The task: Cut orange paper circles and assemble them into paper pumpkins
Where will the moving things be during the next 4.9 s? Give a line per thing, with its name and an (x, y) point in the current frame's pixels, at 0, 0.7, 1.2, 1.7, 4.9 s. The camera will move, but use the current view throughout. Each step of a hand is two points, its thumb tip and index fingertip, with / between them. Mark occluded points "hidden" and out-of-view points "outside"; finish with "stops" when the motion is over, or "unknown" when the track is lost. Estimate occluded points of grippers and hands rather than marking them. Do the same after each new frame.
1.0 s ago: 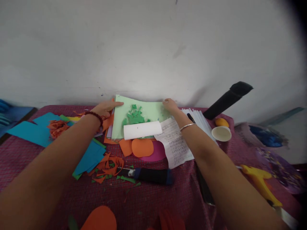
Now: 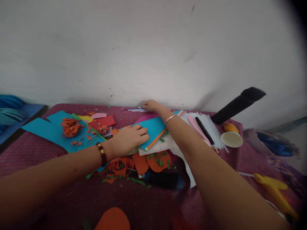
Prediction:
stack of paper sheets with light green top: (153, 131) (153, 133) (149, 133) (147, 127) (151, 125)
left hand: (141, 139)/(144, 140) (142, 142)/(146, 141) (142, 143)/(145, 142) (134, 136)/(137, 136) unknown

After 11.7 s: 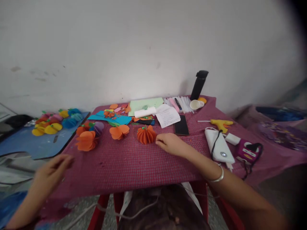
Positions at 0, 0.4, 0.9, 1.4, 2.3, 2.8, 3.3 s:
orange paper pumpkin: (119, 132) (121, 131) (114, 137) (111, 142) (111, 142) (114, 150) (108, 155)
right hand: (158, 142)/(158, 145) (159, 139)/(159, 141) (162, 134)/(161, 138) (162, 134)/(161, 137) (163, 134)/(162, 136) (138, 144)/(129, 140) (117, 148)/(116, 150)

